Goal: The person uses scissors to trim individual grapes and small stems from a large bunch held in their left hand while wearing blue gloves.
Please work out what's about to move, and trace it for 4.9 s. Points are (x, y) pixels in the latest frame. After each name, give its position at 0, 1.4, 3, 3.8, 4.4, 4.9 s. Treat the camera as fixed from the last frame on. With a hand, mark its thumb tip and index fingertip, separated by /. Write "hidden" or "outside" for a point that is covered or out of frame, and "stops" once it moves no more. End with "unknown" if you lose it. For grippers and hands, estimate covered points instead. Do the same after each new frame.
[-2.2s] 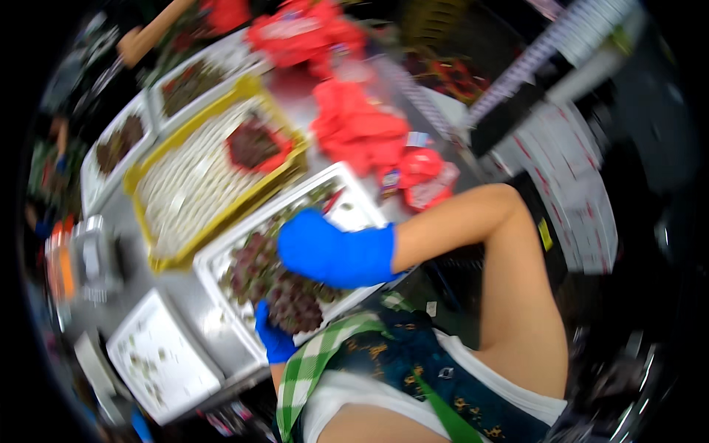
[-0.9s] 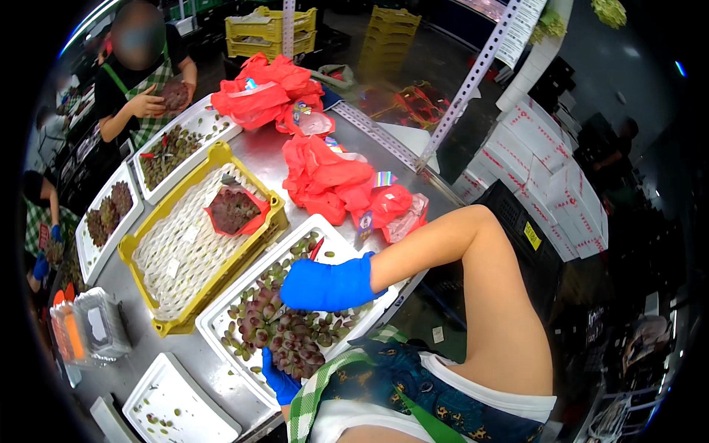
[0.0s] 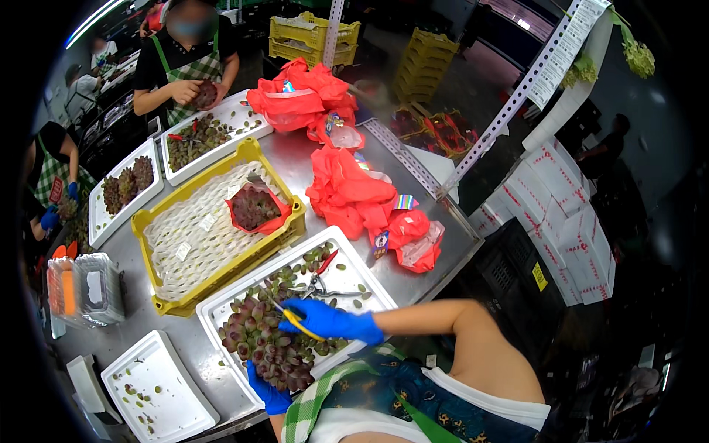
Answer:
large red-green grape bunch: (267, 341) (260, 323) (260, 360) (267, 357) (258, 359) (252, 367)
yellow and teal handled scissors: (290, 317) (290, 311) (283, 335) (289, 331) (302, 334) (271, 341)
left hand: (249, 360)/(257, 340) (255, 329)/(238, 311) (243, 374)/(258, 349) (242, 368)/(260, 341) (250, 363)/(253, 343) (246, 366)/(247, 346)
right hand: (282, 327)/(281, 306) (283, 307)/(270, 300) (303, 334)/(267, 319) (312, 333)/(279, 320) (319, 336)/(285, 324) (279, 354)/(255, 326)

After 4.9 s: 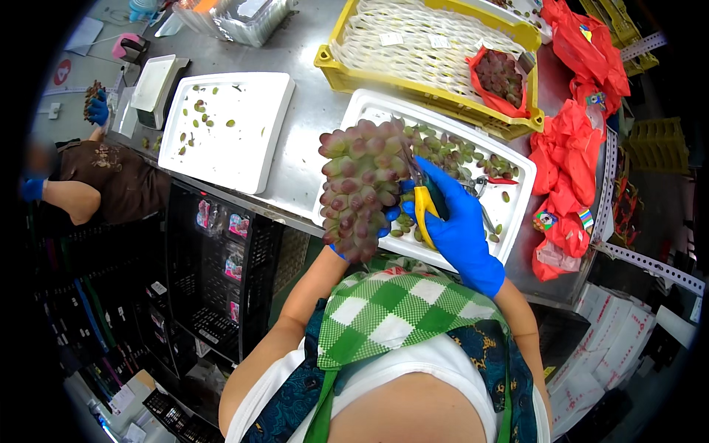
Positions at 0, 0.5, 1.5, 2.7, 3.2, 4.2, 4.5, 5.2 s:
large red-green grape bunch: (360, 186) (369, 189) (372, 167) (413, 165) (413, 163) (338, 132) (323, 127) (330, 141)
yellow and teal handled scissors: (420, 190) (403, 177) (419, 191) (451, 194) (452, 204) (404, 156) (382, 168) (422, 158)
left hand: (357, 180)/(377, 165) (384, 200)/(389, 184) (335, 160)/(378, 143) (388, 175)/(371, 128) (388, 184)/(369, 129) (286, 142)/(340, 108) (281, 145)/(324, 108) (323, 133)/(343, 106)
right hand: (414, 209)/(421, 163) (412, 189)/(399, 146) (407, 214)/(427, 165) (443, 189)/(428, 176) (448, 182)/(424, 162) (392, 176)/(398, 126) (368, 190)/(383, 139) (402, 178)/(415, 135)

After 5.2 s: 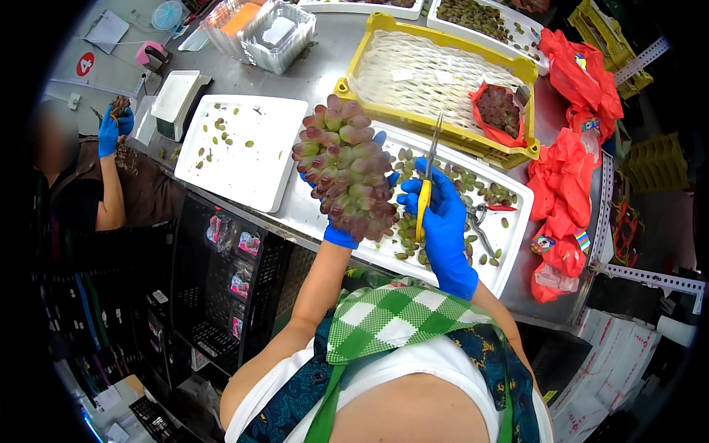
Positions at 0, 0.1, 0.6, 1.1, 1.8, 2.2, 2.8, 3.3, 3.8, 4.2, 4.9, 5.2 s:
large red-green grape bunch: (345, 166) (342, 169) (346, 170) (346, 181) (356, 183) (353, 187) (350, 192) (336, 186) (353, 175) (353, 174) (356, 176) (350, 177)
yellow and teal handled scissors: (427, 183) (425, 185) (373, 234) (385, 211) (402, 200) (390, 190) (434, 190) (405, 218) (405, 197) (399, 195) (394, 197) (422, 204)
left hand: (339, 158)/(358, 135) (342, 161)/(365, 136) (347, 168)/(372, 144) (356, 170)/(374, 146) (379, 172)/(383, 143) (382, 185)/(373, 150) (338, 175)/(392, 156) (338, 169)/(382, 149) (359, 169)/(365, 146) (339, 164)/(359, 143) (324, 168)/(357, 145) (322, 160)/(344, 133)
right hand: (409, 200)/(421, 162) (409, 203)/(423, 164) (380, 233)/(373, 191) (387, 219)/(392, 175) (393, 218)/(405, 173) (392, 199)/(402, 155) (416, 205)/(427, 162) (392, 230)/(400, 191) (390, 212)/(402, 178) (396, 209)/(403, 174) (388, 208)/(389, 171) (435, 213)/(426, 172)

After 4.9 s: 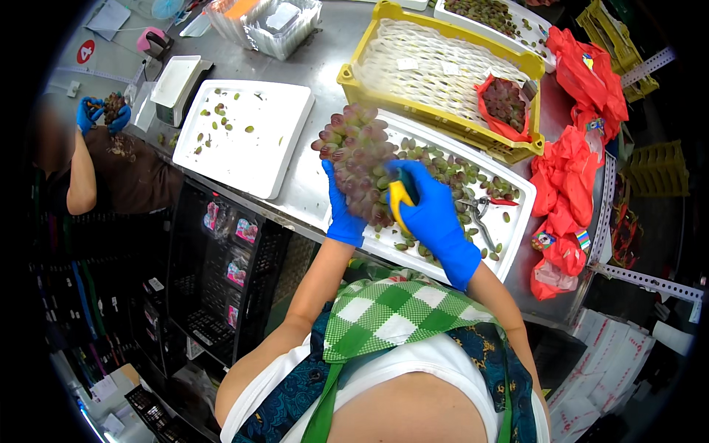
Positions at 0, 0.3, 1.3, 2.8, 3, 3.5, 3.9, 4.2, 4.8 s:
large red-green grape bunch: (358, 164) (352, 164) (365, 168) (362, 167) (365, 167) (377, 170) (384, 170) (382, 169) (378, 161)
yellow and teal handled scissors: (397, 186) (425, 193) (410, 203) (435, 206) (437, 200) (425, 195) (419, 195) (428, 195) (403, 210)
left hand: (325, 154)/(361, 132) (324, 146)/(348, 120) (351, 146)/(364, 124) (340, 146)/(361, 122) (342, 146)/(364, 121) (348, 153)/(384, 132) (350, 155)/(387, 140) (350, 151)/(391, 137) (348, 162)/(379, 146)
right hand: (391, 197)/(392, 159) (438, 203)/(431, 161) (437, 197)/(432, 185) (447, 218)/(433, 175) (469, 205)/(438, 171) (456, 191)/(437, 163) (448, 194)/(438, 176) (455, 201)/(448, 188) (400, 219)/(404, 187)

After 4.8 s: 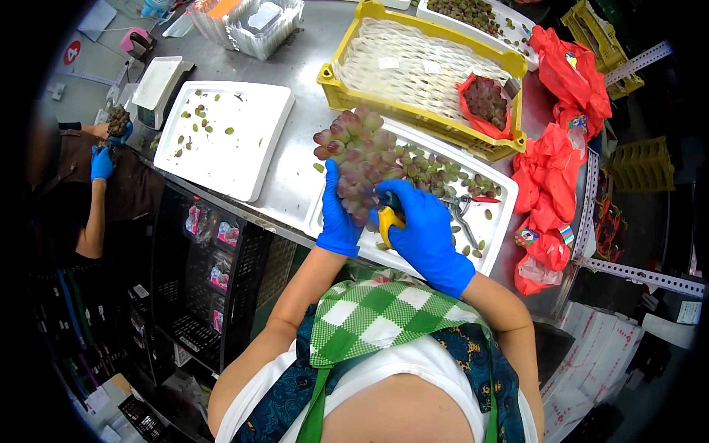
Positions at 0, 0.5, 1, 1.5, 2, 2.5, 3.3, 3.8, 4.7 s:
large red-green grape bunch: (360, 161) (365, 170) (362, 171) (364, 170) (368, 157) (377, 129) (374, 148) stops
yellow and teal handled scissors: (385, 210) (427, 208) (415, 200) (413, 202) (425, 187) (459, 179) (448, 196) (432, 183) (412, 187)
left hand: (329, 162)/(361, 146) (326, 156)/(365, 136) (325, 159)/(359, 141) (329, 160)/(359, 141) (340, 145)/(372, 132) (346, 117)/(384, 106) (338, 139)/(380, 123) (335, 145)/(376, 126) (332, 149)/(372, 130)
right hand: (383, 219)/(386, 187) (424, 214)/(418, 180) (454, 196)/(416, 168) (446, 202)/(423, 175) (445, 188)/(435, 168) (484, 193)/(468, 162) (463, 222)/(462, 195) (455, 191)/(447, 160) (436, 189)/(436, 182)

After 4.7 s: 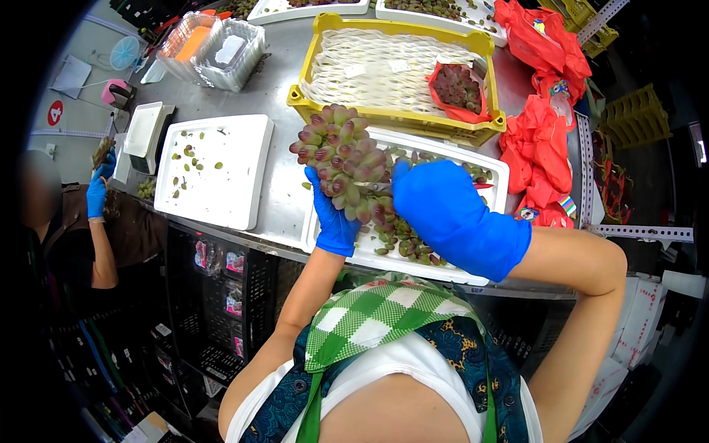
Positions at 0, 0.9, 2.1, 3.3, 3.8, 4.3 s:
large red-green grape bunch: (343, 161) (345, 161) hidden (353, 171) (350, 170) hidden
yellow and teal handled scissors: (387, 192) (383, 182) hidden (420, 201) (418, 194) (421, 178)
right hand: (410, 189)/(409, 181) (414, 186)/(415, 182) (438, 176)/(412, 149) (441, 215)/(439, 197) (442, 206)/(436, 190) (451, 180)/(425, 146)

